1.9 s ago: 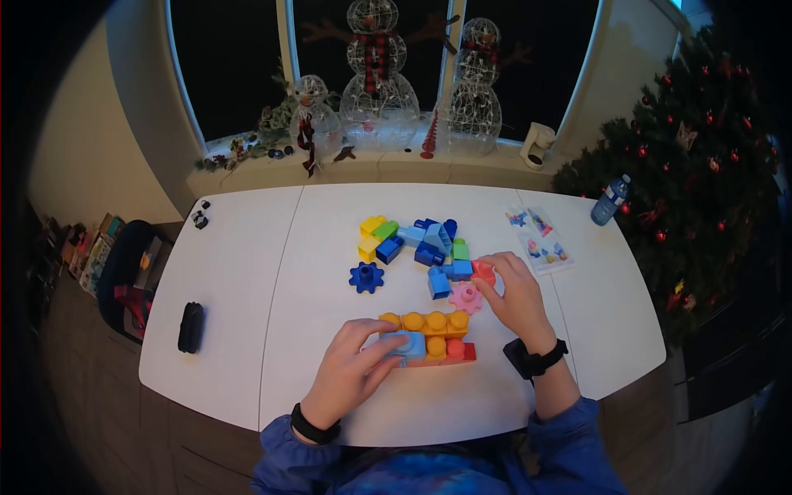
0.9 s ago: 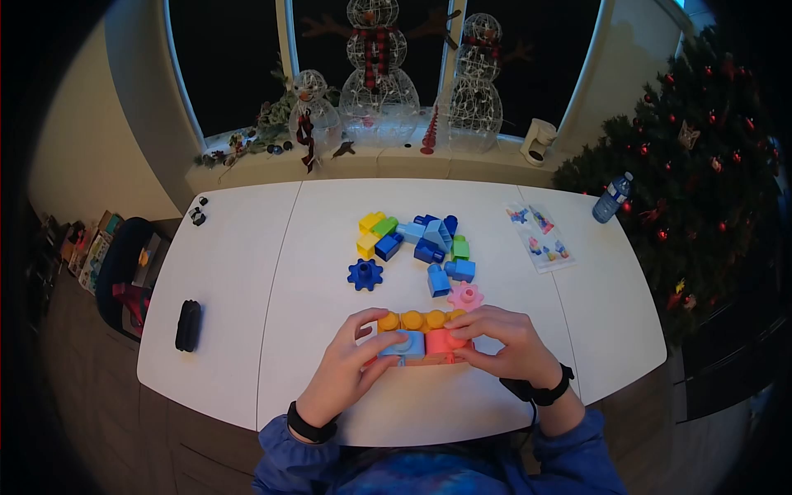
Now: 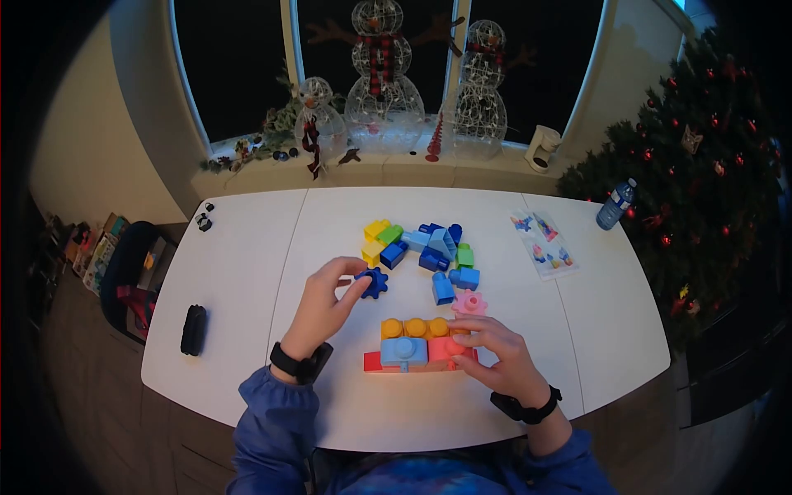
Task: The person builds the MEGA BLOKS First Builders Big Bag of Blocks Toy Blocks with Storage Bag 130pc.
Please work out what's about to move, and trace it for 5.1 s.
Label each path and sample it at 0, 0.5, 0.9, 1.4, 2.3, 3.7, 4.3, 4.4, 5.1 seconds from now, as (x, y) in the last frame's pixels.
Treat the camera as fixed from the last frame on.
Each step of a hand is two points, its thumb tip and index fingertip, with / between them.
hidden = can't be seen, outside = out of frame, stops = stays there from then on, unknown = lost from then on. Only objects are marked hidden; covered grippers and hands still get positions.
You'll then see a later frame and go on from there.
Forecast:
yellow single-stud block: (372, 252) (375, 248) (386, 308) (391, 325) stops
dark blue single-stud block: (433, 260) (433, 260) (433, 260) (433, 260) (431, 258) (415, 324) stops
dark blue single-stud block: (394, 254) (394, 254) (394, 254) (394, 254) (394, 254) (394, 257) (408, 270) (411, 264) (438, 323)
left hand: (368, 284)/(365, 266) (368, 260)/(369, 235) (374, 328)/(377, 291) (378, 342)/(382, 317) (406, 371)/(396, 307) stops
right hand: (455, 360)/(458, 342) (454, 362)/(459, 342) (454, 362)/(458, 343) (454, 361)/(459, 344) (440, 269)/(442, 250) (411, 256)/(395, 250) (415, 276)/(405, 257) (418, 279)/(410, 253) (443, 335)/(421, 301)

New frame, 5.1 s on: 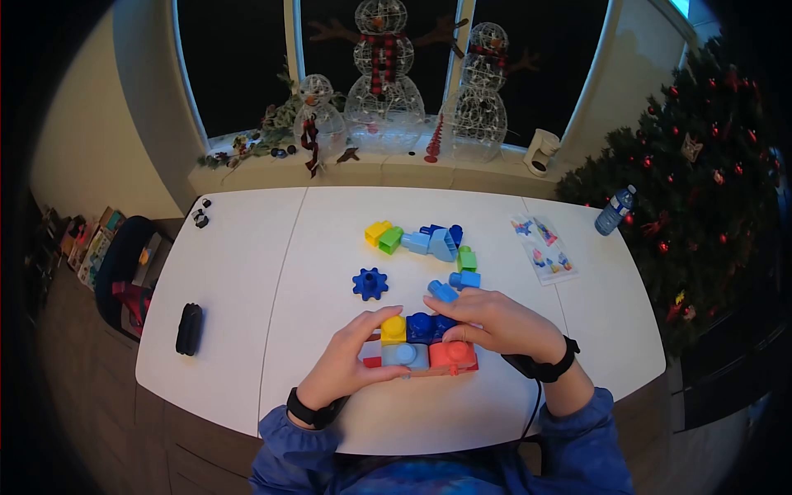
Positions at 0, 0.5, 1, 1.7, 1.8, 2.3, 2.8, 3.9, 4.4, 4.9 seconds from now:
yellow single-stud block: (376, 231) (376, 231) (376, 231) (396, 220) (427, 227) (466, 322) stops
green single-stud block: (390, 239) (390, 239) (390, 239) (390, 239) (390, 239) (390, 239) (390, 239) (392, 315) stops
left hand: (407, 377)/(399, 308) (407, 376)/(399, 309) (406, 375)/(400, 310) (406, 374)/(400, 310) (406, 372)/(400, 310) (406, 377)/(398, 309) (386, 333)/(394, 286) (384, 336)/(384, 297) (387, 337)/(388, 303) (410, 367)/(391, 301)
right hand: (446, 339)/(424, 304) (467, 235)/(456, 224) (413, 232)/(407, 218) (398, 233)/(394, 208) (426, 245)/(420, 216) (465, 340)/(454, 304) (472, 335)/(461, 299) (471, 334)/(460, 303) (471, 334)/(459, 303) (442, 231)/(439, 219)

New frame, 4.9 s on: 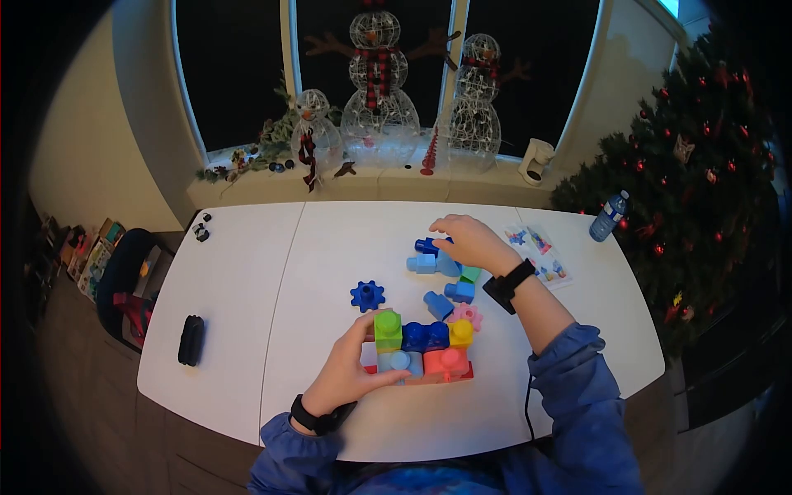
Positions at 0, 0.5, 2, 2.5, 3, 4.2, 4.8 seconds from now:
dark blue single-stud block: (427, 245) (419, 240) (413, 320) stops
dark blue single-stud block: hidden hidden hidden (452, 286) (442, 323) (438, 315) (438, 315)
green single-stud block: (470, 273) (470, 273) (470, 273) (470, 273) (470, 273) (489, 259) (466, 322)
right hand: (436, 244)/(433, 232) (427, 244)/(418, 233) (438, 247)/(450, 240) (463, 297)/(463, 258) (447, 341)/(443, 309) (490, 274)/(505, 233) (470, 336)/(461, 306)

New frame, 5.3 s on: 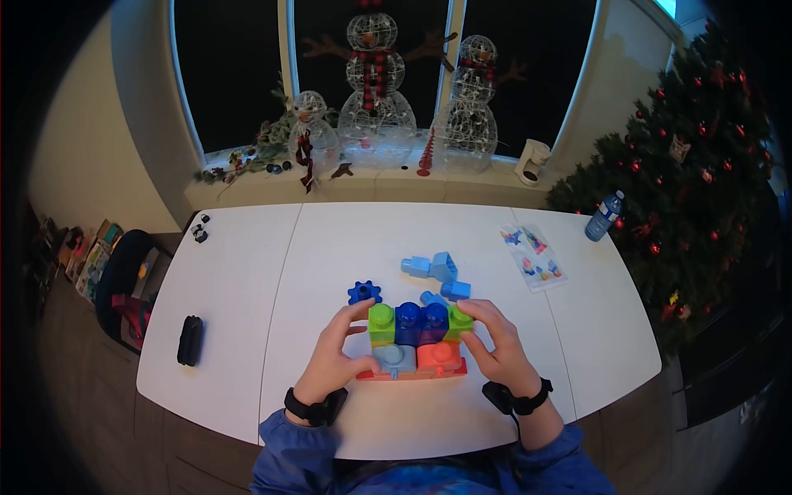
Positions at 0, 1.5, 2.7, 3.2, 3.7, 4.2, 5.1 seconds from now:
medium blue single-stud block: (455, 290) (431, 291) (401, 299) stops
light blue curved block: (443, 266) (443, 266) (443, 266) (443, 266) (443, 266) (445, 231) (421, 282)
left hand: (389, 357)/(371, 302) (404, 366)/(389, 311) (392, 357)/(378, 304) (395, 356)/(378, 299) stops
right hand: (465, 334)/(458, 304) (430, 312)/(427, 264) (439, 304)/(425, 281) (431, 314)/(424, 276) (435, 258)/(431, 227) (446, 243)/(446, 203) (430, 253)/(415, 216)

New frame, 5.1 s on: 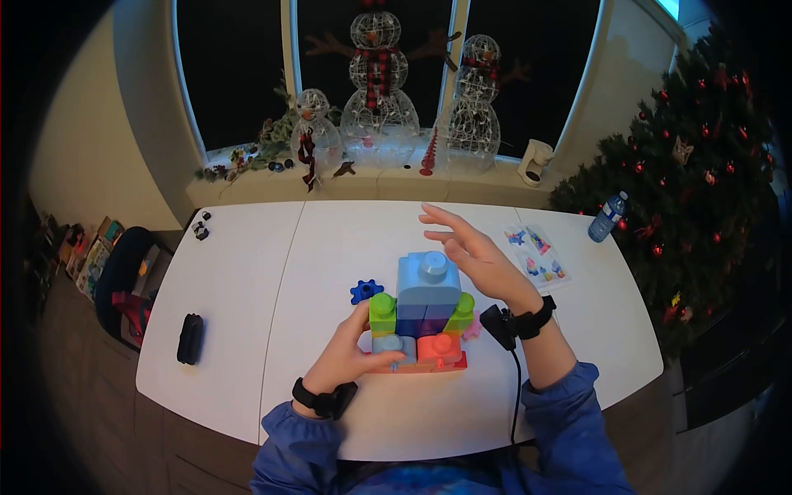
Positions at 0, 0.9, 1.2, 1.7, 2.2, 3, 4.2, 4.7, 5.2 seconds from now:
light blue single-stud block: hidden (416, 252) (450, 215) (437, 250) (437, 246) (437, 246) (437, 246) (432, 236) (435, 233)
dark blue gear wheel: (366, 291) (366, 291) (366, 291) (366, 291) (365, 294) (326, 340) (393, 361) (396, 358) (395, 354)
pink gear wheel: (473, 325) (473, 325) (473, 325) (473, 325) (473, 325) (473, 325) (473, 325) (466, 321) (451, 368)
right hand: (436, 252)/(421, 214) (424, 264)/(410, 240) (452, 244)/(462, 179) (433, 287)/(450, 229) (459, 318)/(461, 288) (457, 317)/(458, 288) (461, 318)/(456, 291) (467, 329)/(474, 320) (455, 381)/(467, 374)

